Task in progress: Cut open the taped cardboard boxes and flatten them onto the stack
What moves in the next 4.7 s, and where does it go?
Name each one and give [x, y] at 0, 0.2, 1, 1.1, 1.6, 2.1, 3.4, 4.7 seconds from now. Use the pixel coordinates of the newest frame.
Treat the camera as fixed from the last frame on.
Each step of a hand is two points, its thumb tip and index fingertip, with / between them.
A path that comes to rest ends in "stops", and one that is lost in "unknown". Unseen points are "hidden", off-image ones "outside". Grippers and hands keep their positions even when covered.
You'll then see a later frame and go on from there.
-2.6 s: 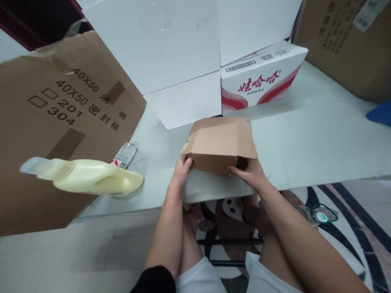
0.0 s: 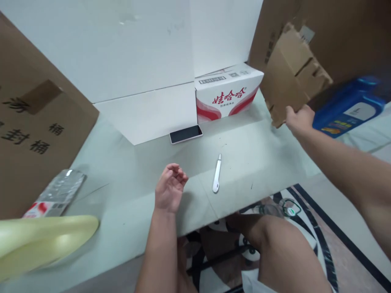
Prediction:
small brown cardboard box: [294, 75] [271, 81] [270, 83] [269, 83] stops
white utility knife: [217, 174] [217, 174] [217, 174] [217, 174] [217, 174] [217, 174] [208, 166] [213, 157]
left hand: [173, 171]/[175, 168] [177, 167]/[179, 166] [172, 163]/[175, 164] [170, 164]/[173, 164] [167, 163]/[170, 163] [149, 178]/[156, 175] [122, 194]/[133, 190] [160, 179]/[164, 176]
right hand: [287, 107]/[291, 112] [271, 93]/[275, 102] stops

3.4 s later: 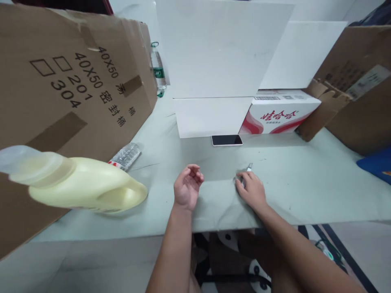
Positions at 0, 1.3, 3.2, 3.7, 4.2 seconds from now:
white utility knife: [248, 170] [255, 164] hidden [271, 184] [270, 184]
plain white box: [301, 55] [301, 55] [310, 52] [306, 52] [322, 54]
left hand: [190, 168]/[196, 168] [217, 166]/[217, 166] [305, 39]/[302, 22] [305, 34]/[302, 17] [321, 32]/[318, 16]
right hand: [237, 179]/[237, 177] [247, 180]/[242, 176] unknown

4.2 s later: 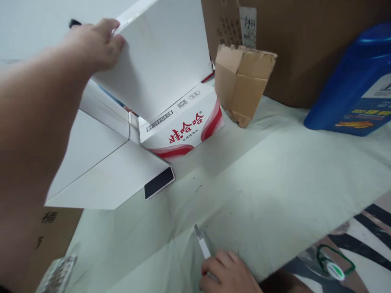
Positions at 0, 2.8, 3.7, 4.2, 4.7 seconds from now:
white utility knife: [203, 247] [217, 233] [168, 267] [143, 268] [130, 284]
plain white box: [160, 55] [107, 184] stops
left hand: [125, 41]/[113, 24] [100, 275]/[88, 247] outside/[150, 274] [152, 274]/[162, 243] [130, 292]/[153, 262]
right hand: [204, 275]/[207, 282] [225, 141]/[218, 140] [175, 285]/[176, 252] [162, 283]/[153, 271] [177, 278]/[169, 268]

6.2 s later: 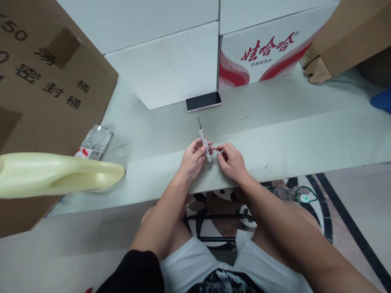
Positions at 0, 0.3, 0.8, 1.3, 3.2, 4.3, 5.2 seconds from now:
small brown cardboard box: hidden hidden hidden hidden [119, 86] [232, 147] [195, 133]
white utility knife: [205, 142] [192, 139] [178, 133] [168, 131] [194, 132] [272, 112] [252, 119]
left hand: [209, 145]/[206, 141] [192, 135]/[188, 133] [160, 135]/[171, 127] [164, 138]/[173, 126] [117, 69]/[117, 71] [221, 191]/[240, 179] [185, 145]/[193, 138]
right hand: [218, 155]/[215, 152] [218, 155]/[214, 153] [217, 156]/[214, 154] [217, 155]/[214, 154] [198, 144]/[198, 149] [251, 140]/[241, 142] [232, 138]/[225, 134]

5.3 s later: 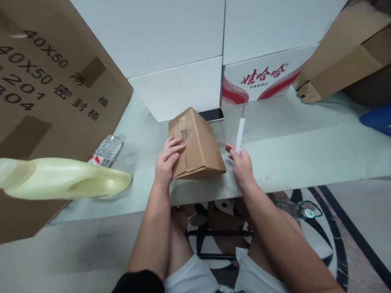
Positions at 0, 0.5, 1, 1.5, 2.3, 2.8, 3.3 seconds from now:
small brown cardboard box: [195, 145] [207, 134] [205, 141] [212, 142] [237, 171] [237, 180] [238, 183]
white utility knife: [240, 133] [251, 128] [246, 129] [298, 118] [315, 149] [256, 160] [250, 164]
left hand: [181, 152]/[185, 148] [188, 152]/[190, 146] [199, 158]/[198, 141] [213, 161]/[214, 152] [219, 164]/[217, 147] [221, 167]/[223, 148] [220, 167]/[222, 150]
right hand: [230, 148]/[225, 146] [237, 146]/[226, 147] [239, 148]/[231, 153] [288, 135]/[270, 124] [319, 143]/[322, 149] [245, 157]/[235, 148] [240, 160]/[231, 154]

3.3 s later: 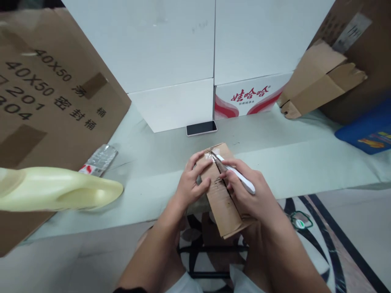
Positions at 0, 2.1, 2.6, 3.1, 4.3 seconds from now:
small brown cardboard box: [226, 191] [196, 161] [200, 168] [207, 167] [212, 149]
white utility knife: [235, 173] [242, 157] [236, 157] [254, 154] [226, 174]
left hand: [210, 176]/[212, 160] [167, 152]/[172, 149] unknown
right hand: [226, 170]/[219, 164] [235, 162]/[237, 153] [223, 162]/[231, 153] [239, 159]/[252, 150] [215, 177]/[225, 158]

